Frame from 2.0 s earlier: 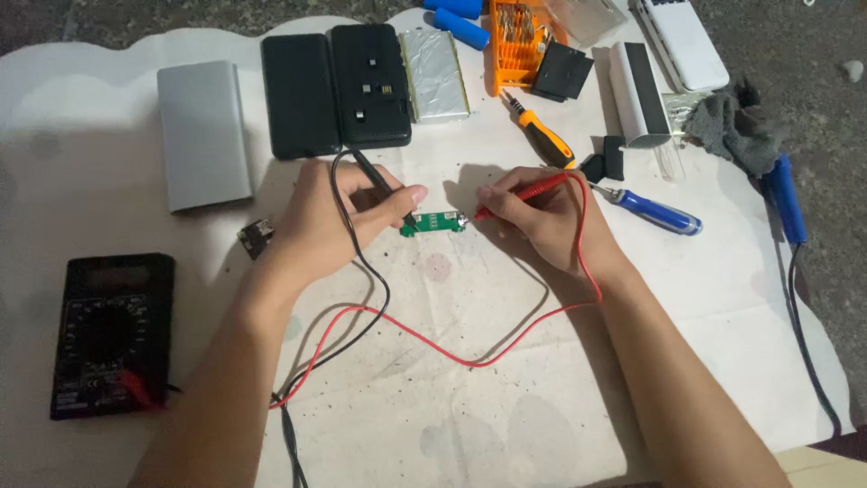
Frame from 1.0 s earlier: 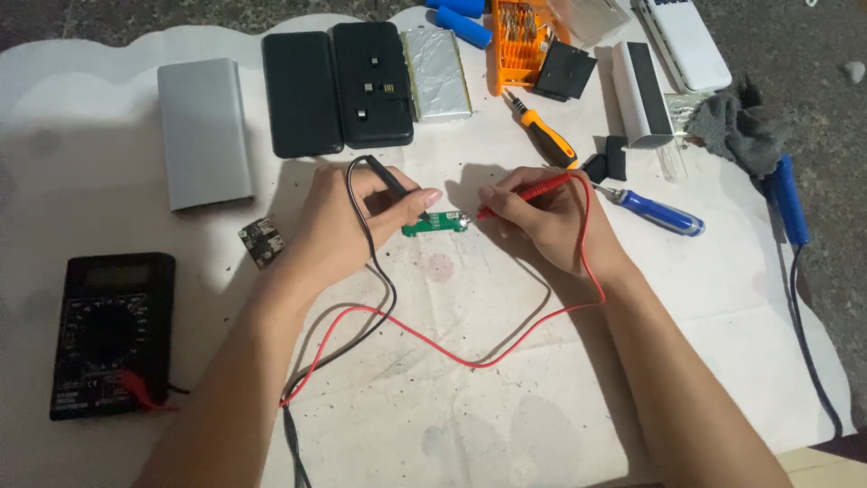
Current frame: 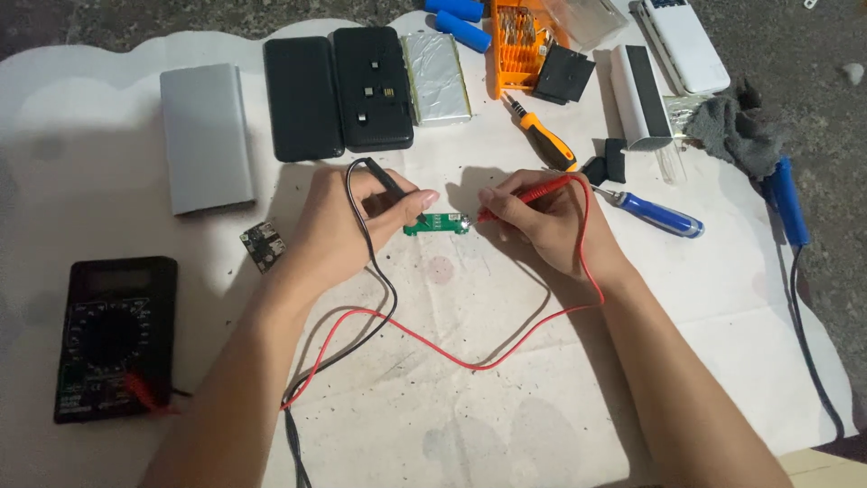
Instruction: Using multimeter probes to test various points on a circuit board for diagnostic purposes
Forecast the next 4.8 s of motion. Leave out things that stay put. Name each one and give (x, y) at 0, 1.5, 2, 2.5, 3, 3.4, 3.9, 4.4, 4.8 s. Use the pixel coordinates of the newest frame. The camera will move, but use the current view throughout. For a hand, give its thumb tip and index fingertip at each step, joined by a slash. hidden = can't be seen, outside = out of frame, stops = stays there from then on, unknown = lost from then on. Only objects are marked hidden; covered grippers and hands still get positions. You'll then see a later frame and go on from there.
right hand: (481, 196)/(481, 208) (480, 204)/(482, 195) (473, 206)/(486, 207) (494, 183)/(504, 190) (479, 192)/(493, 197) (482, 195)/(488, 199) stops

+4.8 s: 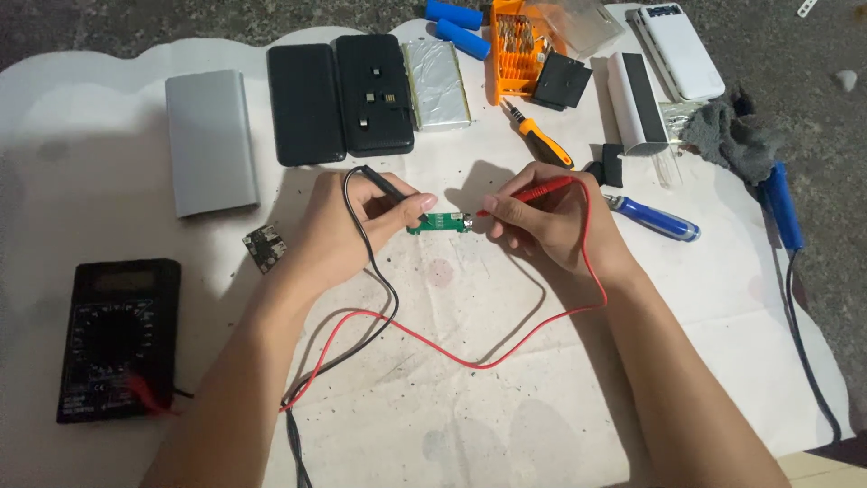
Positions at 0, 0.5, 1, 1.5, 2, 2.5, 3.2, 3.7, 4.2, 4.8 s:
red multimeter probe: (526, 195) (527, 194) (527, 194) (527, 194) (526, 193) (528, 194) (511, 203) (521, 195) (496, 211) (503, 203)
right hand: (480, 203)/(487, 209) (480, 207)/(489, 209) (482, 206)/(490, 210) (482, 204)/(489, 210) (481, 201)/(487, 207) (482, 203)/(490, 208) (469, 204)/(479, 206) (472, 193)/(479, 199) (456, 212)/(459, 211) (462, 201)/(463, 207)

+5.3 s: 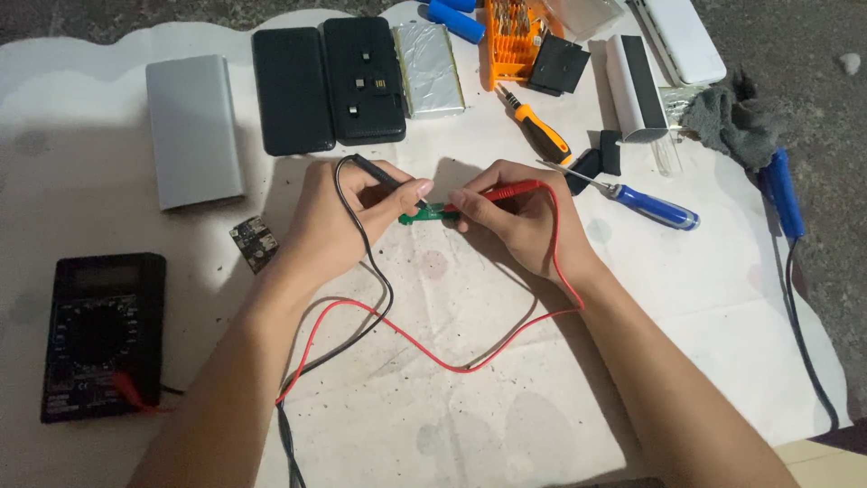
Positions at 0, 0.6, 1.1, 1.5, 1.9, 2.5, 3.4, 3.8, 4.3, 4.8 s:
black multimeter probe: (386, 179) (386, 181) (385, 179) (385, 172) (387, 178) (390, 178) (373, 182) (346, 204) (369, 181) (359, 171)
red multimeter probe: (496, 194) (496, 193) (493, 195) (498, 194) (493, 194) (493, 193) (494, 192) (462, 228) (460, 208) (464, 195)
small green circuit board: (429, 213) (429, 212) (428, 214) (430, 215) (429, 216) (431, 215) (435, 213) (407, 241) (416, 222) (413, 218)
left hand: (423, 183)/(420, 201) (424, 186)/(422, 201) (422, 184)/(421, 196) (422, 175)/(419, 193) (421, 181)/(419, 197) (424, 180)/(416, 198) (403, 182)/(390, 212) (382, 196)/(388, 226) (394, 177)/(392, 214) (390, 164)/(398, 182)
right hand: (453, 197)/(451, 196) (453, 192)/(451, 194) (451, 194)/(452, 195) (454, 192)/(455, 194) (445, 197)/(450, 193) (445, 197)/(451, 193) (456, 182)/(463, 189) (428, 215)/(429, 224) (417, 238)/(412, 204) (414, 224)/(412, 190)

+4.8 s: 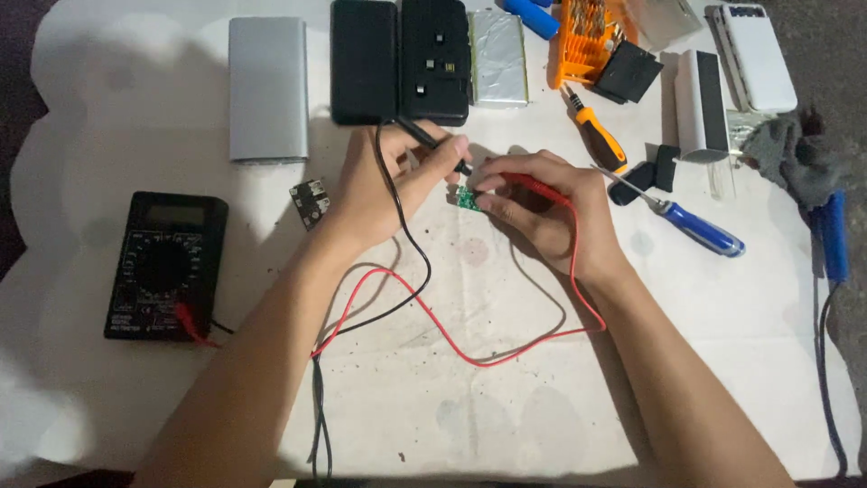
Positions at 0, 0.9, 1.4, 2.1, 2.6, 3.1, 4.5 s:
black multimeter probe: (431, 144) (453, 168) (460, 172) (464, 171) (461, 173) (464, 175) (456, 162)
red multimeter probe: (528, 183) (555, 172) (555, 172) (556, 170) (558, 172) (567, 171) (550, 175)
small green circuit board: (469, 199) (490, 204) stops
left hand: (462, 141)/(466, 160) (488, 176)/(484, 178) (488, 178)/(488, 183) (496, 183)/(497, 183) (491, 190)/(490, 187) (497, 188)/(495, 187) (491, 171)/(487, 187)
right hand: (473, 204)/(477, 170) (535, 146)/(521, 180) (533, 148)/(526, 189) (534, 146)/(523, 182) (535, 140)/(520, 177) (551, 139)/(529, 179) (526, 150)/(516, 186)

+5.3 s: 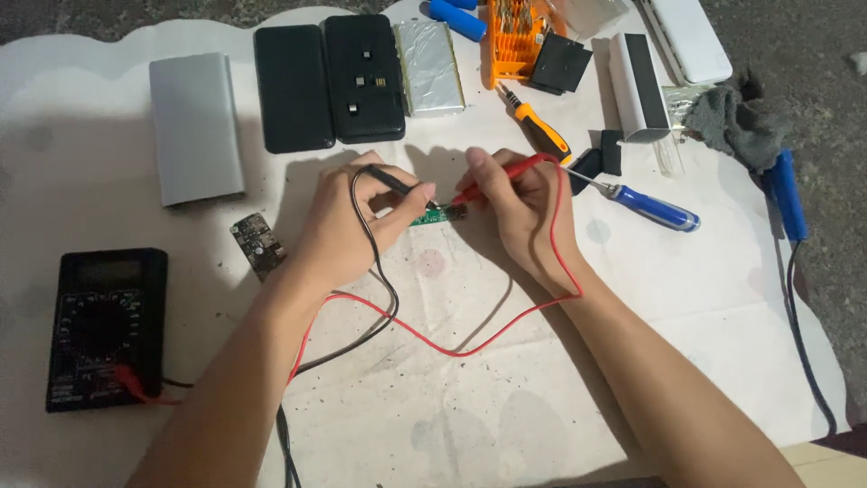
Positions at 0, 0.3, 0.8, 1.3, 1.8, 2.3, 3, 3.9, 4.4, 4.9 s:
right hand: (466, 151)/(457, 187) (459, 158)/(454, 191) (473, 146)/(458, 179) (468, 148)/(460, 194) (464, 154)/(457, 192) (483, 142)/(467, 180) (474, 151)/(466, 188) (457, 170)/(463, 201) (460, 164)/(463, 200) (471, 157)/(462, 194)

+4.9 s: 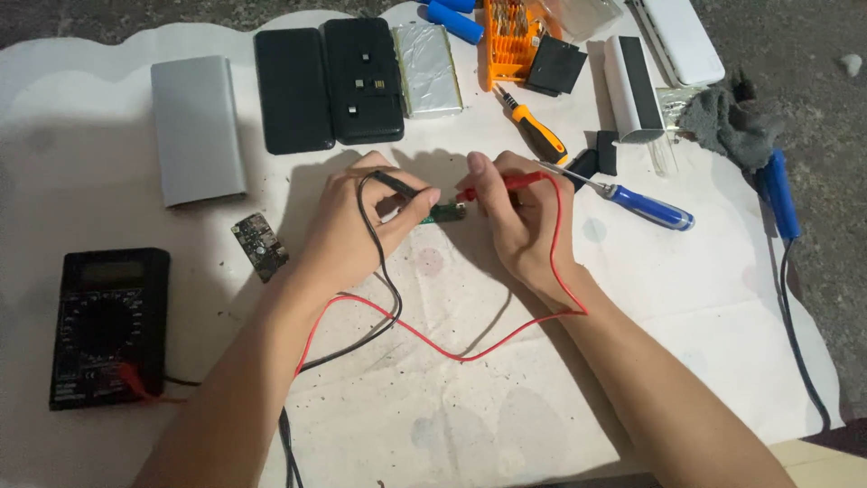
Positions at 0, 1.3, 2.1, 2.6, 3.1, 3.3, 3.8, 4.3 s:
black multimeter probe: (402, 188) (361, 163) (367, 166) (376, 171) (383, 177) (390, 180) (379, 171) (404, 196)
red multimeter probe: (501, 186) (494, 188) (496, 181) (491, 184) (488, 187) (514, 172) (502, 171) (490, 178)
left hand: (435, 194)/(432, 200) (404, 160)/(401, 179) (405, 168)/(398, 197) (412, 178)/(408, 198) (419, 185)/(412, 207) (421, 186)/(416, 205) (420, 179)/(414, 199) (454, 215)/(444, 204)
right hand: (469, 157)/(460, 193) (462, 169)/(456, 196) (465, 162)/(463, 193) (459, 167)/(461, 197) (455, 172)/(454, 202) (478, 149)/(471, 181) (460, 156)/(476, 164) (483, 147)/(469, 177)

